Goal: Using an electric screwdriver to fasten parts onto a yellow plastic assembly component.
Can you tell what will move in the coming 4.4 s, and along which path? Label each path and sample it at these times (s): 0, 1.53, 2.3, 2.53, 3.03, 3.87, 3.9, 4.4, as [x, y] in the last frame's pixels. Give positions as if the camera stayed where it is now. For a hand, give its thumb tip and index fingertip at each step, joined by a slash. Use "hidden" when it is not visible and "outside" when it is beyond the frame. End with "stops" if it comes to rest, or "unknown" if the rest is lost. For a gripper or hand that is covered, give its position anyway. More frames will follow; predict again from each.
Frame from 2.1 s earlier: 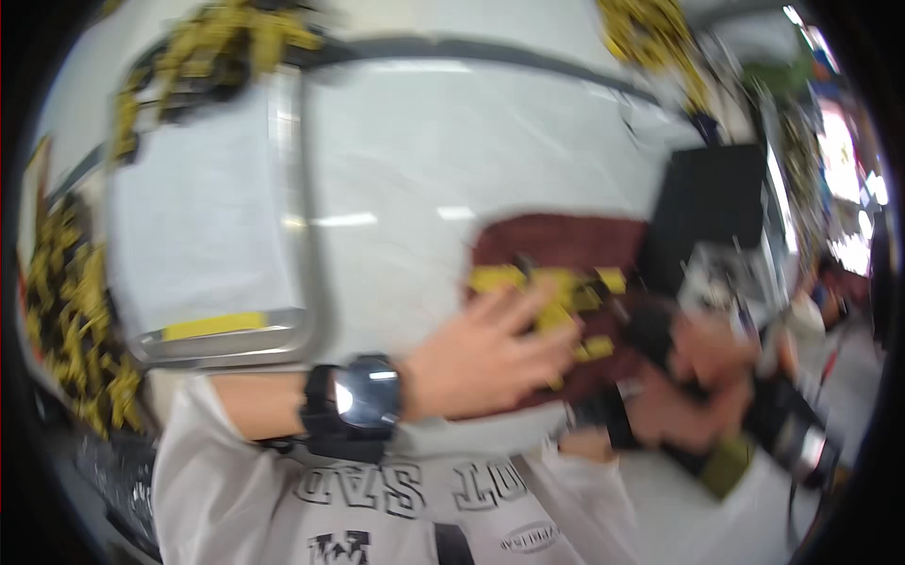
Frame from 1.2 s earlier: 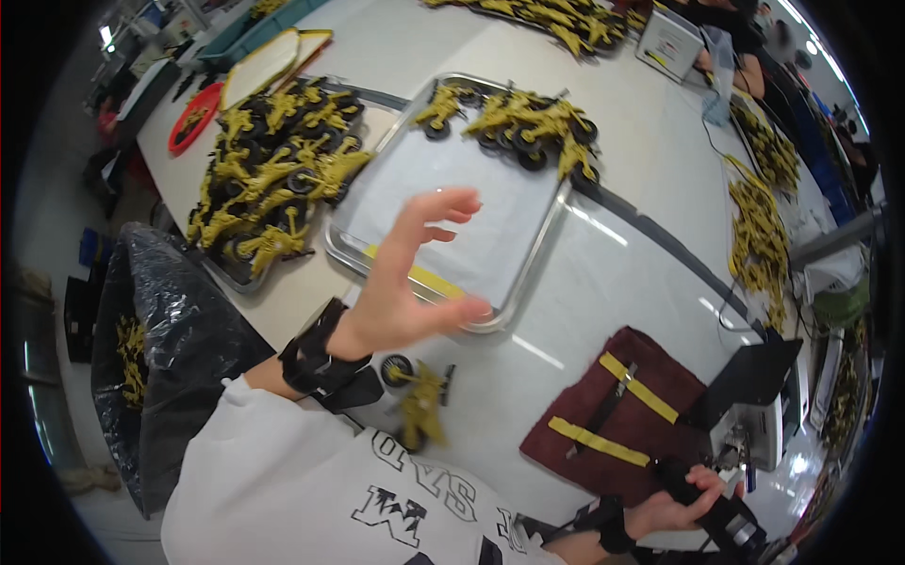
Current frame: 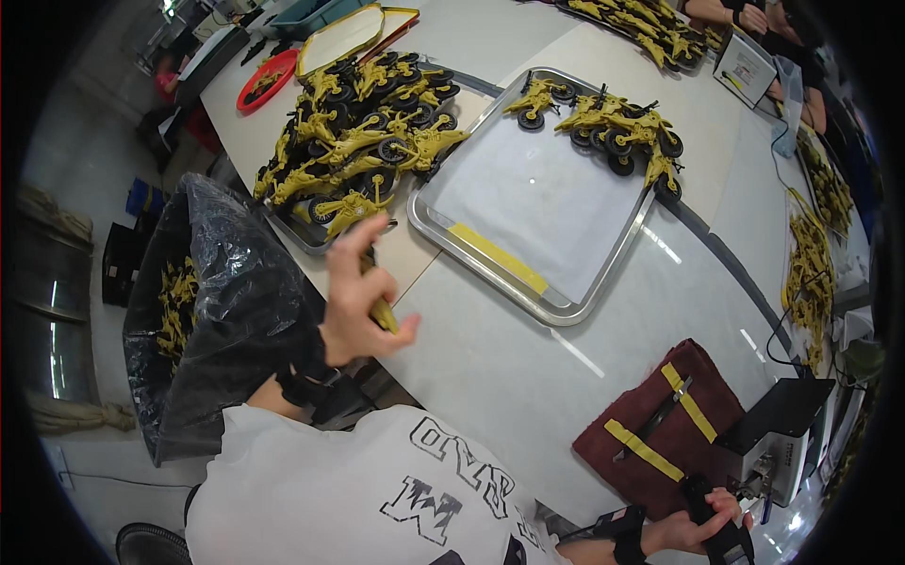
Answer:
black electric screwdriver: [718, 530] [705, 556] [709, 553] [708, 554] [707, 554] [725, 540] stops
yellow toy motorcycle: [376, 294] [700, 432] [675, 437] [674, 428] stops
left hand: [409, 305]/[384, 292] [666, 444]/[736, 414] [635, 453]/[702, 416] [627, 449]/[698, 417] [635, 454]/[697, 405] [644, 407]/[703, 359] [644, 398]/[701, 354] [641, 389]/[692, 359]
right hand: [730, 511]/[739, 508] [719, 516]/[736, 526] [720, 514]/[738, 523] [720, 518]/[738, 526] [719, 516]/[738, 526] [731, 504]/[753, 509] stops

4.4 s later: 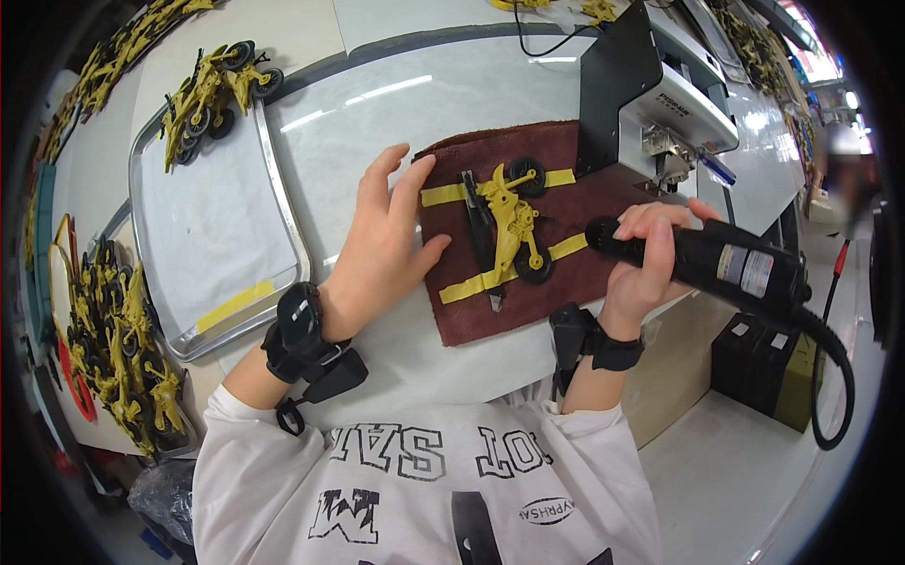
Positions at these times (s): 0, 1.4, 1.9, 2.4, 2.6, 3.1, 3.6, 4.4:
black electric screwdriver: [703, 260] [792, 182] [800, 164] [705, 183] [689, 155] [664, 132] [654, 131] [736, 208]
left hand: [438, 239]/[437, 165] [506, 288]/[510, 184] [505, 293]/[512, 187] unknown
right hand: [658, 218]/[697, 195] [785, 140]/[802, 120] [765, 115]/[787, 100] [663, 140]/[698, 74] [623, 119]/[657, 54] [568, 113]/[606, 54] [564, 148]/[606, 96] [698, 166]/[752, 117]

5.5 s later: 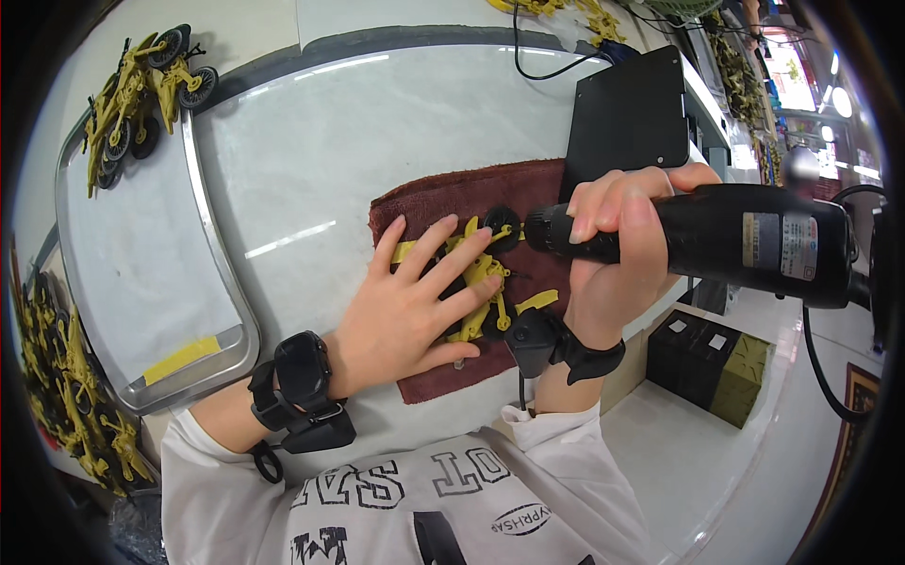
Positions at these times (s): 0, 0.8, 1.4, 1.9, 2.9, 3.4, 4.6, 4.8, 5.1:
black electric screwdriver: [700, 237] [779, 300] [678, 431] [667, 371] [733, 370] [654, 428] [719, 405] [627, 487] [630, 445]
yellow toy motorcycle: [481, 277] [478, 297] [481, 306] [483, 306] stops
left hand: [477, 353]/[492, 287] [467, 365]/[484, 302] [467, 369]/[488, 310] [467, 367]/[490, 306] [463, 354]/[489, 283] [461, 354]/[494, 271] stops
right hand: [627, 194]/[677, 160] [776, 260]/[798, 245] [668, 444]/[735, 359] [623, 347]/[679, 287] [742, 356]/[772, 303] [610, 417]/[690, 351] [726, 399]/[768, 345] [596, 503]/[684, 443] [567, 433]/[645, 365]

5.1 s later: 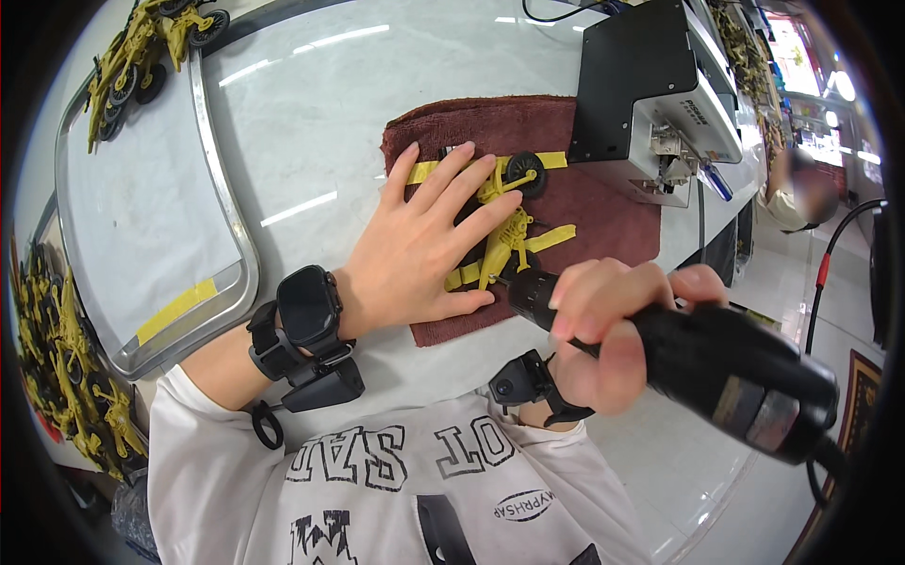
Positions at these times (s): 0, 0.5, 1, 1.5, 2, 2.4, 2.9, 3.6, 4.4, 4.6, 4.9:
black electric screwdriver: [686, 356] [695, 367] [704, 245] [665, 219] [668, 220] [659, 226] [661, 261] [662, 273] [655, 289] stops
yellow toy motorcycle: [505, 229] [510, 226] [504, 225] [94, 248] stops
yellow toy motorcycle: hidden hidden hidden hidden hidden hidden hidden hidden hidden [121, 65] [109, 79]
silver and black screw feeder machine: [653, 102] [653, 102] [653, 102] [653, 102] [660, 100] [651, 103] [678, 140] [686, 145] [664, 116] stops
left hand: [474, 292]/[517, 198] [476, 292]/[515, 195] [468, 296]/[496, 184] [151, 251]/[69, 199] [600, 174]/[614, 62] [601, 182]/[583, 72] [613, 202]/[621, 94] [694, 157]/[696, 113] unknown
right hand: [613, 347]/[691, 261] [557, 327]/[651, 281] [682, 242]/[693, 231] [644, 239]/[655, 226] [646, 238]/[657, 227] [641, 247]/[658, 235] [639, 276]/[651, 271] [658, 262]/[655, 244] stops

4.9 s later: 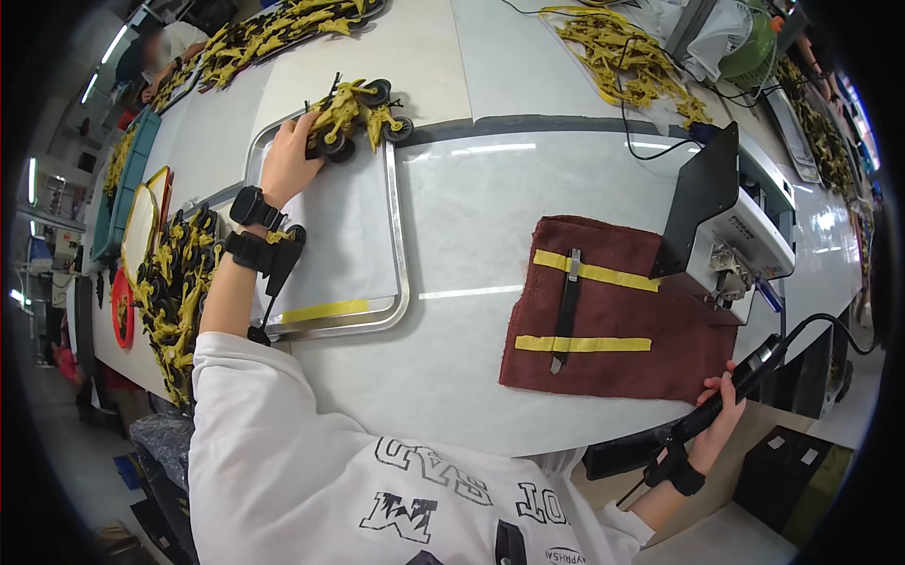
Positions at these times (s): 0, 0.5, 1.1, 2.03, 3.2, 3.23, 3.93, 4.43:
black electric screwdriver: [727, 398] [718, 407] [736, 400] [786, 360] [824, 308] [825, 309] [798, 387] [826, 304]
yellow toy motorcycle: [320, 124] [235, 133] [608, 314] [605, 312] stops
left hand: [317, 151]/[315, 111] [246, 158]/[239, 142] [569, 368]/[606, 320] [573, 364]/[603, 287] [572, 360]/[604, 285] [572, 360]/[605, 286] [575, 384]/[604, 334] [391, 478]/[419, 476]
right hand: [731, 373]/[732, 361] [731, 378]/[734, 366] [746, 386]/[750, 373] [775, 340]/[806, 299] [826, 270]/[851, 257] [819, 261]/[843, 250] [813, 352]/[847, 320] [825, 261]/[844, 253]

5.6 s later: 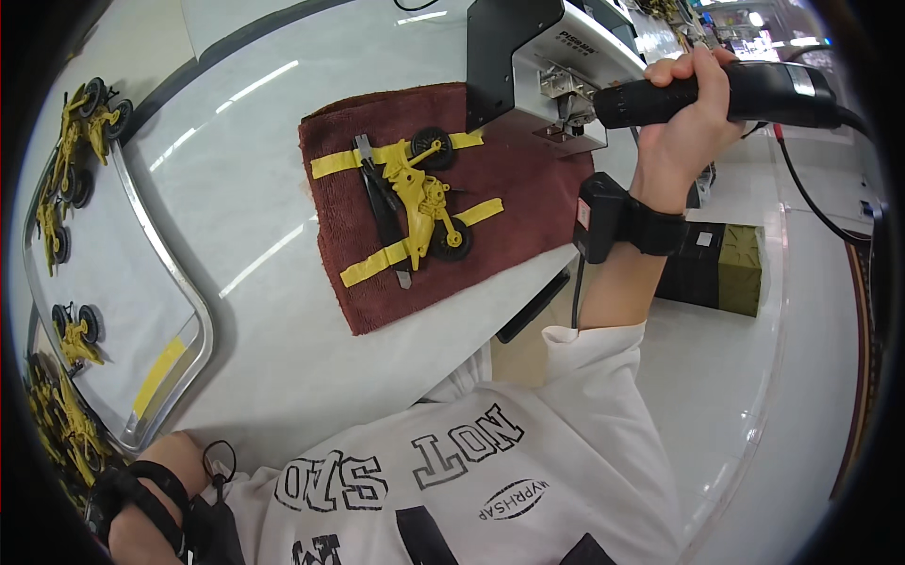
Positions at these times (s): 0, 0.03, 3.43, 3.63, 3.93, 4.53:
black electric screwdriver: [721, 95] [723, 94] [714, 234] [700, 233] [603, 242] [582, 231]
right hand: [697, 47]/[716, 47] [699, 48]/[717, 48] [723, 227]/[741, 128] [663, 232]/[676, 190] [591, 255]/[606, 225] [585, 241]/[598, 213]

